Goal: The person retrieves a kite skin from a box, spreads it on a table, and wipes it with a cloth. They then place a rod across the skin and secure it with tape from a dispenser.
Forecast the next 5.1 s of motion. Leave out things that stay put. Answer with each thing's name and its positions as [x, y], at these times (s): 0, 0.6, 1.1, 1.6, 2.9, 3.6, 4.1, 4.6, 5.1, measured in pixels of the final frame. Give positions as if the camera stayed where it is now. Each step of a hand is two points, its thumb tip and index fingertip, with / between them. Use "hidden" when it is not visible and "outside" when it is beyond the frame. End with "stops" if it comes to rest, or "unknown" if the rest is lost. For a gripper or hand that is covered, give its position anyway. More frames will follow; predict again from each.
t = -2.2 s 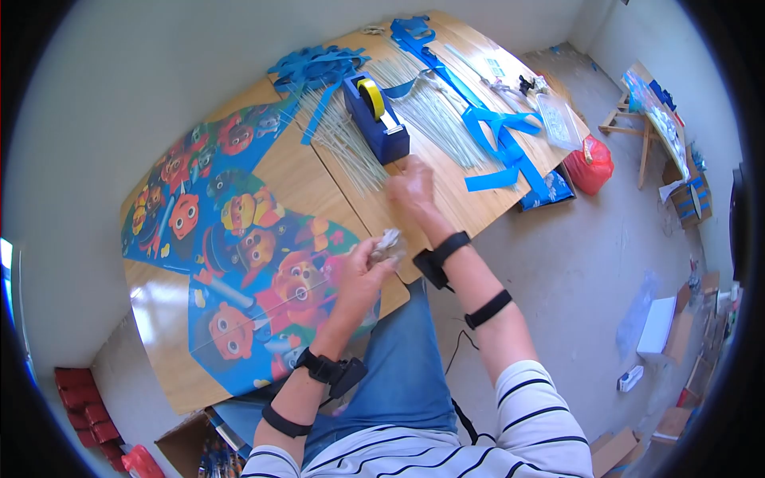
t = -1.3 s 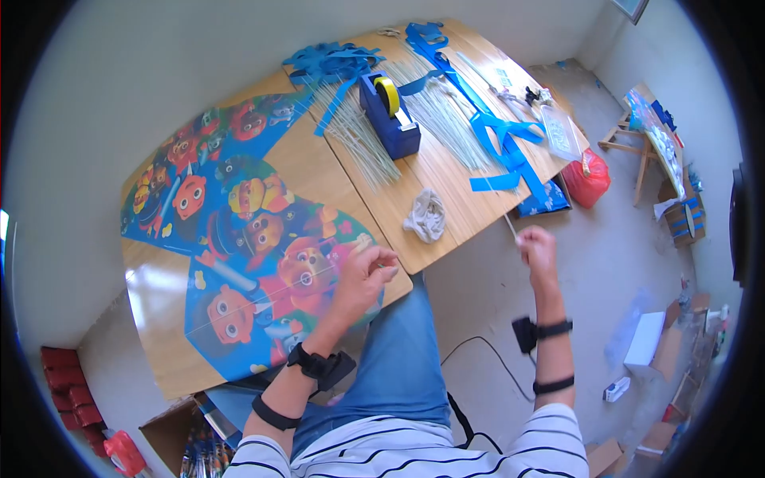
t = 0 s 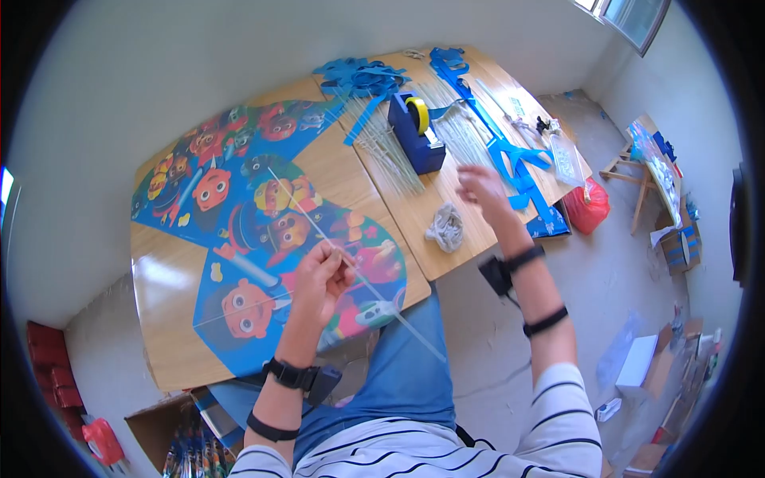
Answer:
thin white kite rod: [354, 270] [356, 277] [450, 256] [468, 260] [439, 231] [388, 158] hidden hidden hidden
long strip of clear tape: hidden [435, 145] [497, 230] [503, 273] [490, 258] [487, 251] [484, 254] [491, 260] [446, 307]
left hand: [336, 250]/[338, 255] [343, 255]/[345, 262] [435, 219]/[435, 222] [457, 222]/[458, 225] [413, 189]/[416, 195] [370, 134]/[373, 135] [423, 151]/[419, 150] [443, 155]/[436, 151] [355, 223]/[366, 185]
right hand: [463, 178]/[459, 175] [435, 135]/[439, 140] [541, 315]/[540, 312] [534, 356]/[532, 361] [529, 361]/[530, 361] [539, 358]/[539, 358] [533, 357]/[533, 358] [522, 364]/[523, 363] [498, 364]/[499, 362]

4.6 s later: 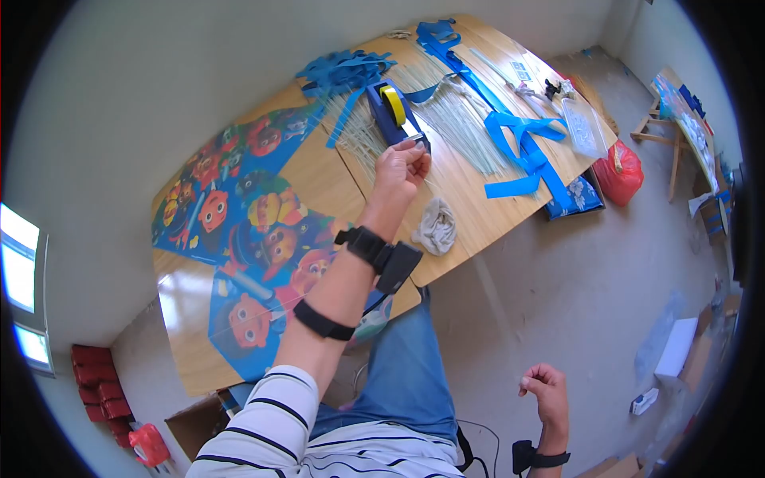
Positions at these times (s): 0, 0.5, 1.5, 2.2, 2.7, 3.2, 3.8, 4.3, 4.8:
long strip of clear tape: [480, 265] [396, 336] [244, 378] [222, 374] [218, 371] [223, 353] [247, 335] [254, 325] [255, 319]
left hand: [417, 146]/[410, 142] [220, 279]/[228, 239] [131, 381]/[124, 366] [133, 376]/[132, 375] [139, 382]/[136, 382] [154, 368]/[149, 364] [179, 356]/[175, 349] [187, 348]/[183, 343] [202, 340]/[195, 336]
right hand: [524, 381]/[525, 380] [496, 380]/[496, 378] [423, 371]/[419, 367] [381, 335]/[377, 325] [365, 309]/[363, 306] [347, 287]/[340, 275] [347, 272]/[350, 274] [349, 268]/[352, 271] [336, 266]/[338, 270]

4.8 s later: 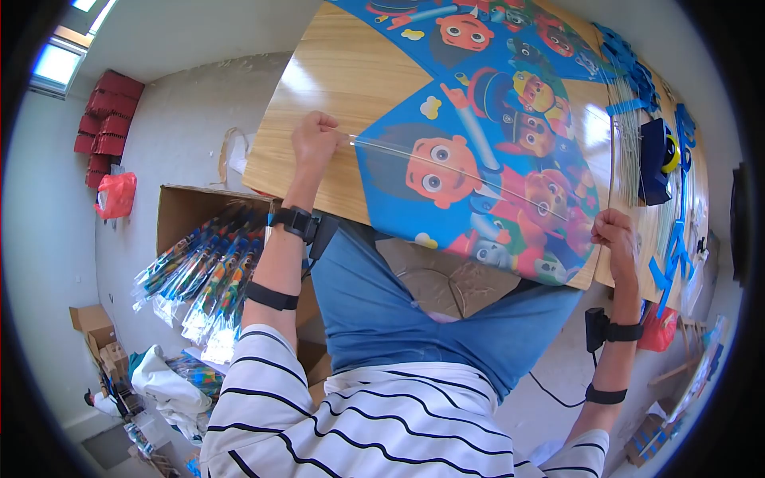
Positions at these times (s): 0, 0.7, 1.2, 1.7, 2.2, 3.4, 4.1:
left hand: [344, 137]/[334, 126] [350, 137]/[338, 127] [338, 127]/[335, 118] [327, 128]/[324, 124] [333, 129]/[329, 120] [340, 134]/[339, 124] [339, 134]/[340, 123]
right hand: [599, 222]/[596, 225] [608, 215]/[605, 219] [617, 217]/[614, 220] [622, 221]/[619, 226] [625, 222]/[622, 226] [630, 215]/[627, 220] [627, 215]/[625, 220]

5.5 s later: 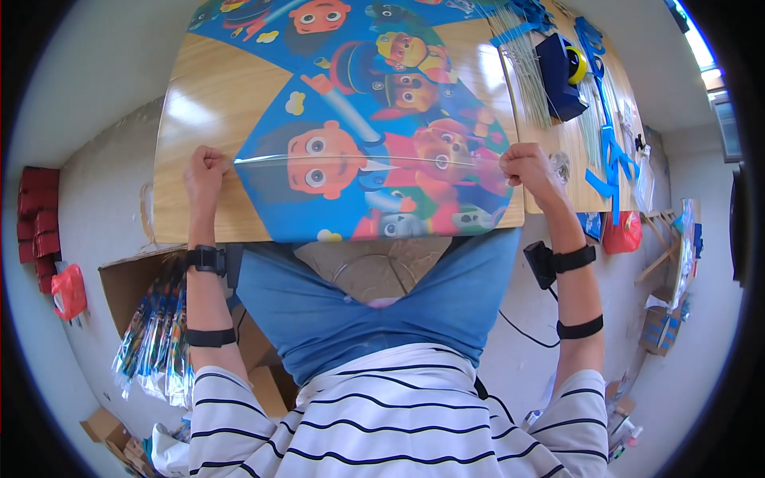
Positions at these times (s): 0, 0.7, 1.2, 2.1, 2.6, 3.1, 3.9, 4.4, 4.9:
right hand: [503, 164]/[503, 168] [487, 163]/[490, 164] stops

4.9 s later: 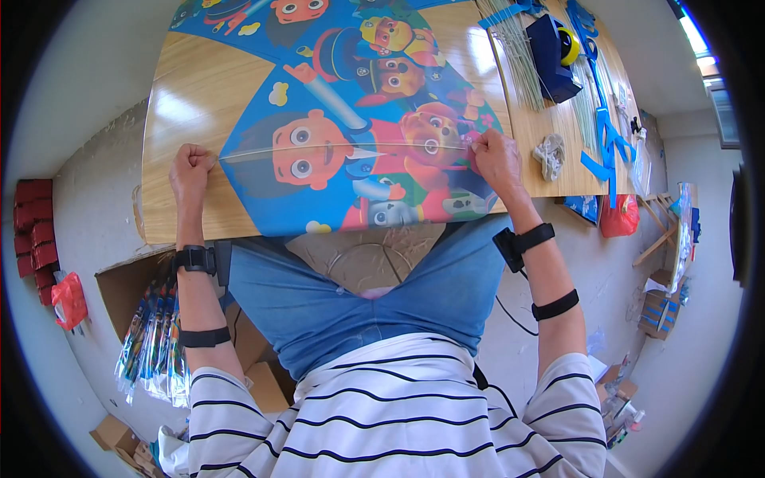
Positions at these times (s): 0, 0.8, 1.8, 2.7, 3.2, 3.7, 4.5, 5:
left hand: [211, 159]/[204, 154] [210, 159]/[203, 155] [211, 159]/[204, 154] [207, 177]/[198, 163] [236, 190]/[224, 157] [240, 191]/[229, 158] [321, 192]/[320, 149] [324, 194]/[324, 150]
right hand: [477, 143]/[481, 143] [478, 143]/[481, 146] [476, 143]/[480, 143] [439, 148]/[444, 122] [243, 214]/[234, 160] [283, 208]/[281, 151] [340, 198]/[354, 141] [407, 192]/[430, 141]

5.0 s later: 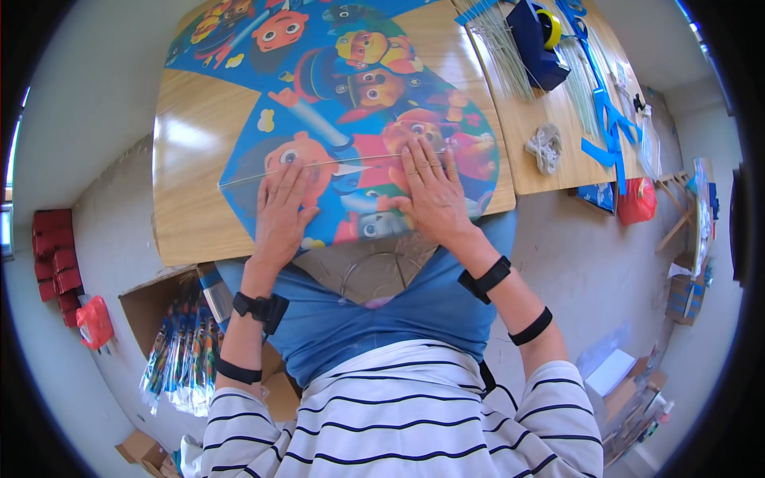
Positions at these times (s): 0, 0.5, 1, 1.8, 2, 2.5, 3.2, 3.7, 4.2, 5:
right hand: [392, 202]/[409, 149] [435, 190]/[457, 146] [379, 160]/[377, 151] [331, 157]/[328, 157] [350, 154]/[350, 155] [447, 151]/[449, 146] [375, 203]/[386, 156] [450, 178]/[468, 142] [438, 174]/[448, 133] [343, 209]/[337, 156]

